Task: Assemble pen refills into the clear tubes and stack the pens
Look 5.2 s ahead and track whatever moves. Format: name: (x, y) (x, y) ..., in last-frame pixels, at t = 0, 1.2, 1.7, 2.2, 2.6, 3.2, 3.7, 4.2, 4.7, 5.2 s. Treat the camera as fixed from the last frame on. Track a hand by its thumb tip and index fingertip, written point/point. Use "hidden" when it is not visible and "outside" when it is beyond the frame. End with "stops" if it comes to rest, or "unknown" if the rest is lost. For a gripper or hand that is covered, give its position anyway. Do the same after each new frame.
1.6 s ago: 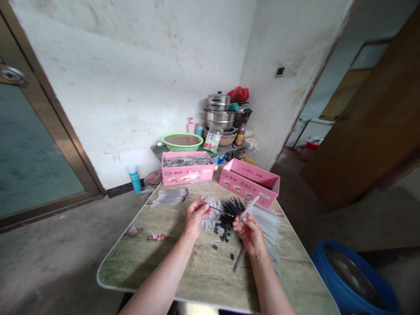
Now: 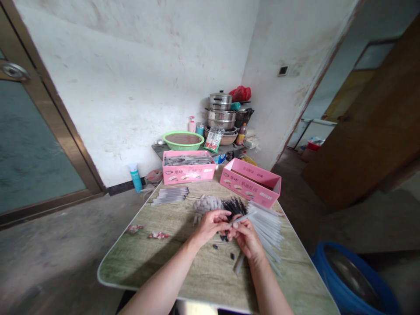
clear pen tube: (243, 219) (246, 220) (247, 219) (244, 220) (244, 220) (241, 219) (240, 217) (240, 214) (242, 213) (236, 209)
left hand: (230, 225)/(230, 214) (227, 220)/(228, 220) (227, 221)/(227, 220) (228, 220)/(226, 221) (228, 222)/(225, 221) (228, 221)/(225, 228) (229, 223)/(224, 226) (229, 227)/(224, 226) (227, 225)/(225, 218) (207, 209)/(211, 206)

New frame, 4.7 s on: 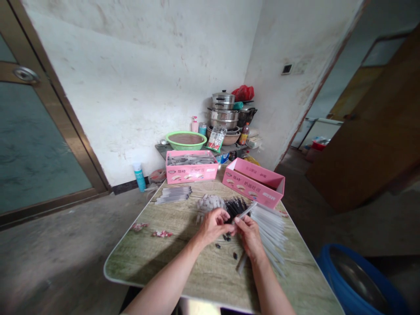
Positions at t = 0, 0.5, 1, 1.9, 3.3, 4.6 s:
clear pen tube: (245, 213) (239, 209) (231, 210) (219, 217) (221, 217) hidden
clear pen cap: hidden hidden (208, 200) (207, 204) (213, 210) hidden
left hand: (229, 224)/(228, 217) (209, 209)/(213, 205) (209, 202)/(214, 198) (205, 199)/(206, 196) (214, 204)/(211, 209) unknown
right hand: (235, 219)/(235, 223) (235, 219)/(231, 220) (233, 220)/(228, 220) (224, 228)/(222, 233) (233, 222)/(229, 231) (259, 215)/(254, 216)

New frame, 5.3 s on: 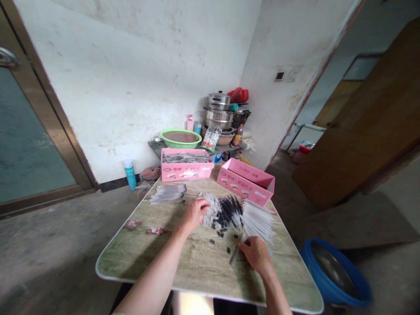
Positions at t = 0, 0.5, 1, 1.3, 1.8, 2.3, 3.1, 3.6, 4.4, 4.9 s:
clear pen tube: (236, 253) (238, 254) (241, 254) (243, 238) (239, 209) (240, 211) (236, 209) (239, 206) (248, 210) (234, 209)
black pen tip: (228, 250) (228, 250) (228, 250) (228, 250) (228, 250) (228, 250) (228, 250) (228, 250) (223, 224) (220, 209)
left hand: (208, 208)/(211, 208) (224, 212)/(226, 218) (225, 211)/(225, 215) (218, 206)/(218, 205) (218, 212)/(219, 211) (217, 208)/(215, 207) (215, 202)/(211, 203) (219, 210)/(217, 201) (233, 233)/(234, 231) (218, 208)/(218, 204)

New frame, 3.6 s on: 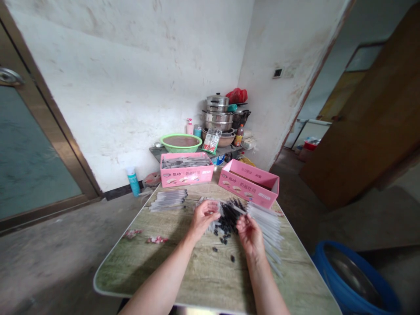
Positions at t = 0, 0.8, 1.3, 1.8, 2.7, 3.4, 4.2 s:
clear pen tube: (240, 211) (251, 215) (234, 215) stops
black pen tip: (232, 258) (225, 230) (221, 214) (219, 214) (219, 215) hidden hidden
left hand: (221, 215)/(218, 205) (236, 239)/(237, 237) (219, 213)/(219, 209) (219, 212)/(218, 212) (220, 213)/(219, 213) (220, 213)/(218, 211) (218, 209)/(217, 218)
right hand: (247, 215)/(247, 216) (250, 216)/(252, 217) (242, 216)/(241, 217) (240, 216)/(239, 218) stops

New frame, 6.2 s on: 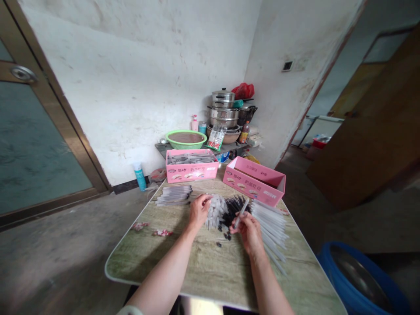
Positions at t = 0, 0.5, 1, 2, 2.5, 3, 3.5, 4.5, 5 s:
clear pen tube: (241, 213) (235, 211) (222, 215) (222, 217) (221, 214) (174, 197) (175, 200) (177, 196) hidden
left hand: (213, 202)/(215, 200) (219, 210)/(225, 204) (214, 202)/(213, 197) (217, 200)/(218, 200) (219, 202)/(220, 197) (167, 194)/(167, 190) (173, 197)/(173, 194) (183, 196)/(183, 192) (219, 206)/(220, 207)

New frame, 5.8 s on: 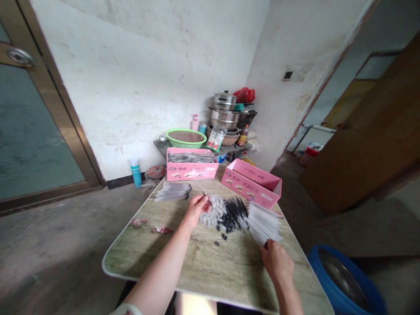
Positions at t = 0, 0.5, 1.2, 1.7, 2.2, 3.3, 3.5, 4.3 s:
clear pen tube: (262, 244) (239, 219) (248, 212) (225, 219) (250, 213) (249, 216) (247, 215) (239, 213)
thin pen refill: (205, 197) (205, 198) (227, 216) hidden hidden hidden hidden hidden
left hand: (209, 197)/(210, 199) (214, 202)/(219, 204) (224, 219)/(226, 218) (216, 200)/(220, 204) (211, 198)/(214, 199) (230, 218)/(227, 217) (227, 211)/(226, 204) (226, 209)/(223, 208)
right hand: (264, 247)/(265, 250) (245, 214)/(245, 221) (251, 212)/(250, 216) (231, 218)/(230, 218) (251, 216)/(253, 217) (250, 217)/(250, 216) (249, 218)/(249, 216) (242, 217)/(244, 216)

